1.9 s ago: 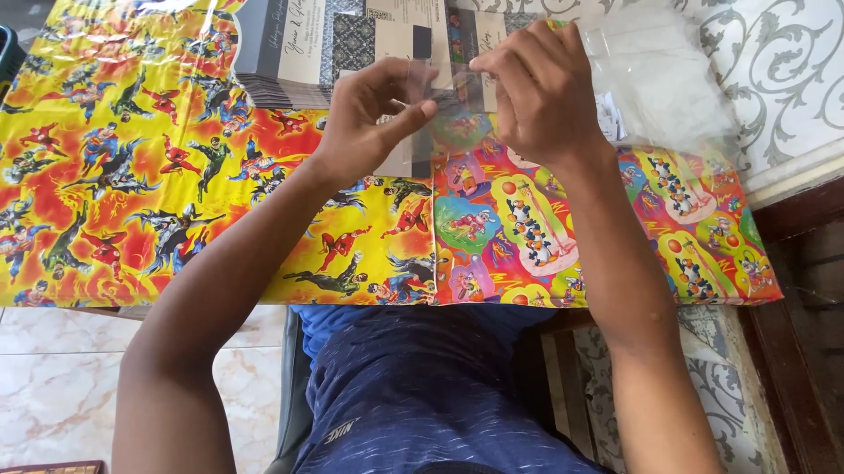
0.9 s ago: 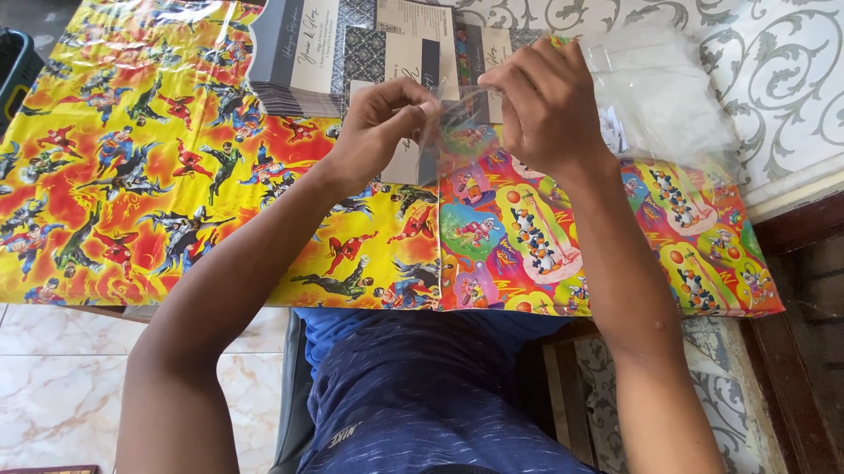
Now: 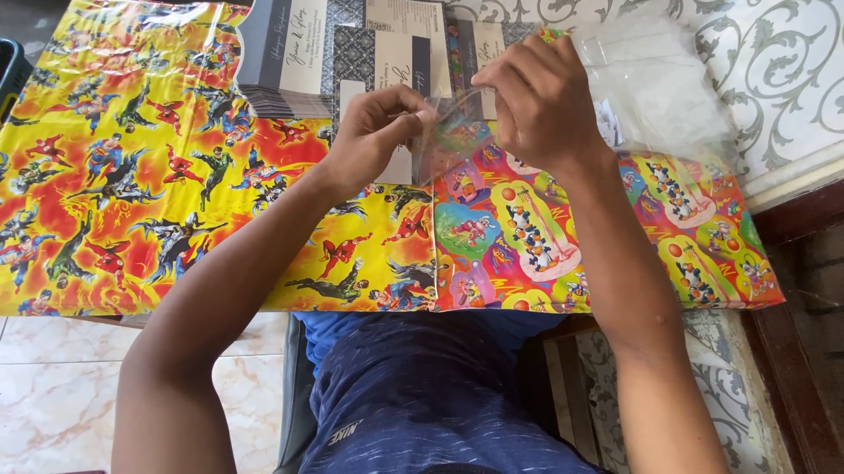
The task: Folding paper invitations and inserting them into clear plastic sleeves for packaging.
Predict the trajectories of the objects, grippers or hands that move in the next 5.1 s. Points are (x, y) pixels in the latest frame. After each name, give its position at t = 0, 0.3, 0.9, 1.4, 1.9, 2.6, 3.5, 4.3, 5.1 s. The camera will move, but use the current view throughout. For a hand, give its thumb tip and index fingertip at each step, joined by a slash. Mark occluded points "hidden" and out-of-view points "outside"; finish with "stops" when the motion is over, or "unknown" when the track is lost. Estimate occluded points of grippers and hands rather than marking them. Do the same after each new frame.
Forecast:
clear plastic sleeve: (456, 132) (459, 117) (458, 90) (451, 83) (421, 70) (420, 115) (393, 148) (368, 148) (347, 146)
left hand: (425, 113)/(435, 126) (421, 99)/(426, 112) (399, 75)/(402, 75) (408, 86)/(416, 72) (430, 99)/(437, 80) (445, 133)/(418, 56) (413, 107)/(420, 102) (373, 70)/(398, 55) (339, 64)/(365, 24)
right hand: (509, 79)/(482, 84) (514, 77)/(488, 75) (511, 60)/(496, 48) (415, 134)/(432, 75) (440, 106)/(424, 77) (435, 111)/(440, 100) (435, 107)/(436, 92) (424, 115)/(431, 90) (426, 131)/(427, 99)

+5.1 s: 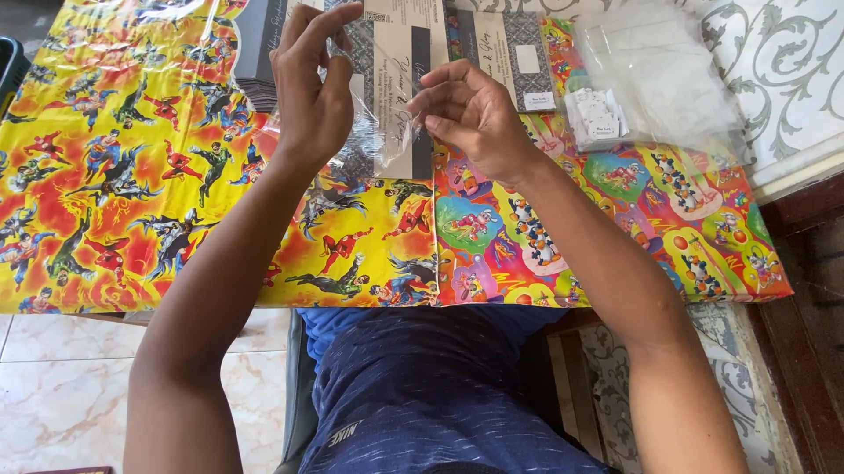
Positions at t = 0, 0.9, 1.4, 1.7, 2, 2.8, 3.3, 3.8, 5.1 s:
clear plastic sleeve: (346, 138) (347, 134) (356, 135) (356, 133) (360, 143) (321, 129) (313, 114) (312, 93) (305, 82)
folded grey and cream invitation card: (380, 100) (380, 100) (380, 100) (380, 100) (380, 100) (378, 101) (411, 62) (496, 27) (447, 72)
left hand: (336, 55)/(361, 13) (364, 77)/(372, 19) (394, 80)/(383, 33) (366, 88)/(377, 33) (373, 90)/(388, 42) (337, 66)/(352, 14) (336, 71)/(357, 16) (343, 74)/(361, 20) (353, 73)/(358, 24)
right hand: (425, 122)/(426, 90) (421, 124)/(403, 92) (408, 141)/(392, 117) (417, 121)/(398, 104) (420, 116)/(409, 89) (413, 126)/(432, 137) (462, 83)/(462, 79) (582, 2)/outside (523, 29)/(515, 35)

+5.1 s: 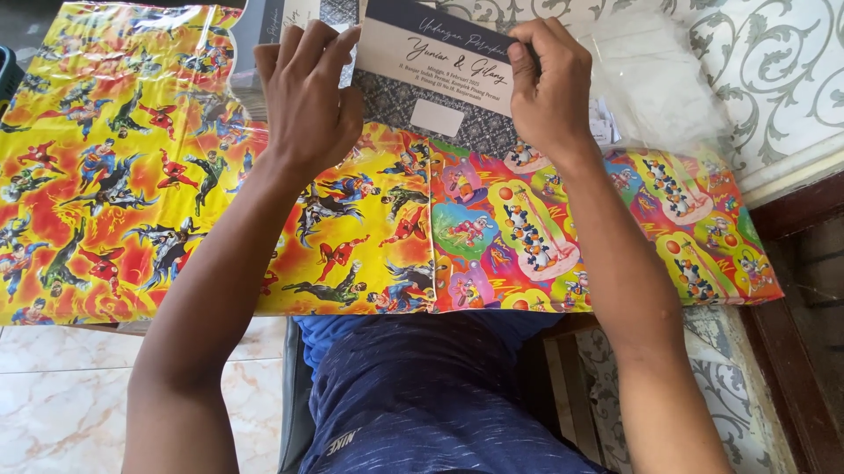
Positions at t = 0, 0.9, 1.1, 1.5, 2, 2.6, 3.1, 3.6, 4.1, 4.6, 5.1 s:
clear plastic sleeve: (301, 92) (294, 97) (295, 96) (299, 102) (305, 103) (306, 84) (308, 93) (306, 98) (311, 104) stops
folded grey and cream invitation card: (442, 82) (430, 105) (429, 107) (434, 116) (435, 123) (460, 104) (436, 112) (433, 74) (421, 68) (419, 69) (409, 75)
left hand: (349, 84)/(354, 35) (351, 84)/(356, 23) (350, 87)/(358, 26) (358, 95)/(368, 38) (403, 114)/(385, 23) (401, 174)/(399, 41) (408, 180)/(410, 55) (419, 144)/(369, 23) (428, 132)/(367, 25) (434, 145)/(377, 25) (435, 146)/(380, 32)
right hand: (516, 40)/(508, 46) (496, 66)/(485, 68) (496, 67)/(482, 71) (491, 77)/(485, 70) (483, 76)/(477, 75) (521, 59)/(514, 69) (492, 67)/(489, 76) (513, 39)/(512, 11) (502, 48)/(508, 15) (505, 42)/(508, 5) (492, 53)/(495, 21)

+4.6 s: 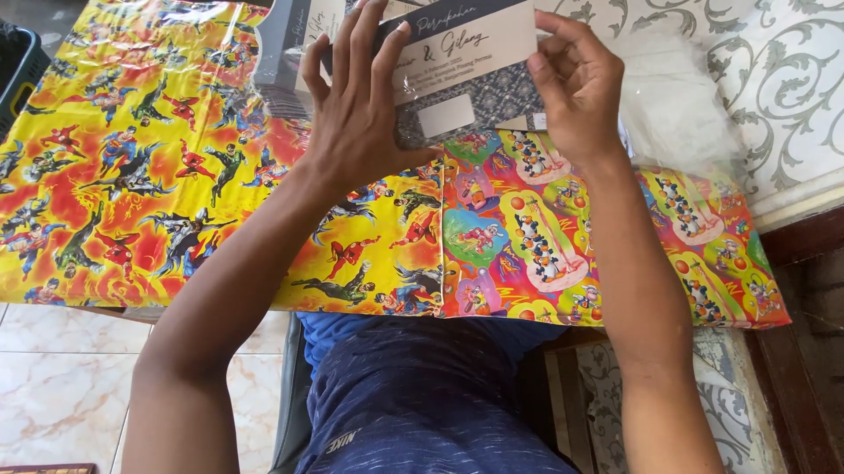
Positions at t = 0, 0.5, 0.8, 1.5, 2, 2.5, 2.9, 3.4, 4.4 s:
clear plastic sleeve: (336, 103) (336, 105) (336, 105) (346, 116) (349, 117) (352, 122) (355, 124) (361, 131) (378, 148)
folded grey and cream invitation card: (442, 76) (431, 82) (419, 85) (393, 101) (382, 109) (377, 118) (375, 119) (366, 131) (376, 148)
left hand: (450, 151)/(404, 32) (452, 153)/(407, 38) (450, 151)/(406, 36) (458, 155)/(413, 42) (458, 163)/(421, 48) (459, 168)/(426, 54) (457, 168)/(428, 56) (465, 168)/(433, 63) (434, 111)/(389, 43)
right hand: (529, 55)/(534, 20) (516, 65)/(520, 34) (510, 68)/(511, 47) (492, 84)/(485, 70) (484, 93)/(474, 81) (480, 96)/(469, 89) (476, 102)/(466, 93) (464, 114)/(455, 103) (467, 119)/(459, 118)

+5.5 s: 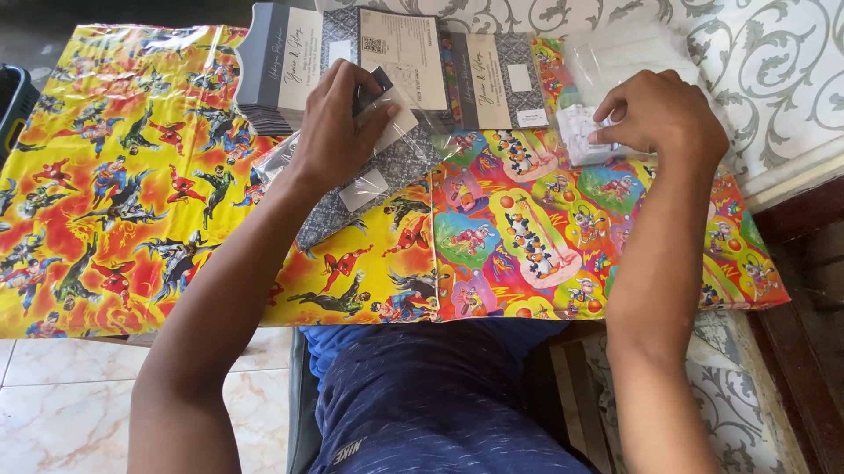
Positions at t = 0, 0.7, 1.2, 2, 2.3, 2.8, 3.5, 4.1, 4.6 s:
clear plastic sleeve: (353, 163) (354, 161) (352, 161) (357, 166) (357, 167) (359, 168) (356, 164) (412, 192) (455, 211)
folded grey and cream invitation card: (353, 163) (354, 161) (352, 161) (357, 166) (357, 167) (359, 168) (356, 164) (412, 192) (455, 211)
small white paper slip: hidden (601, 130) (556, 74) (443, 134) (427, 148) (406, 192) (393, 190) (448, 200) (484, 202)
left hand: (395, 105)/(376, 94) (391, 105)/(379, 99) (385, 101)/(380, 102) (404, 116)/(397, 118) (408, 119)/(401, 119) (411, 119)/(401, 119) (403, 101)/(379, 78) (402, 129)/(397, 80) (401, 143)/(398, 145)
right hand: (596, 139)/(600, 125) (606, 121)/(606, 126) (570, 71)/(564, 57) (453, 124)/(444, 119) (438, 143)/(433, 131) (434, 142)/(426, 134) (441, 145)/(437, 124) (464, 113)/(450, 112) (459, 132)/(453, 129)

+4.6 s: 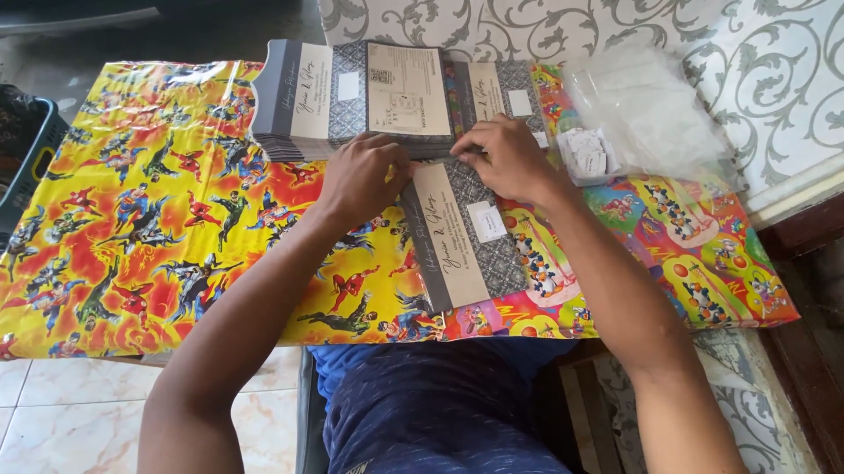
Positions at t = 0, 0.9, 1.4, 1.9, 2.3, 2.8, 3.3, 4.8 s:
left hand: (407, 167)/(404, 169) (402, 175)/(404, 176) (406, 174)/(408, 176) (409, 176)/(410, 175) (413, 183)/(412, 178) (413, 185)/(414, 181) (404, 181)/(406, 182) (398, 182)/(403, 182)
right hand: (462, 156)/(457, 153) (466, 174)/(457, 163) (468, 176)/(458, 167) (468, 176)/(458, 170) (468, 175)/(460, 172) stops

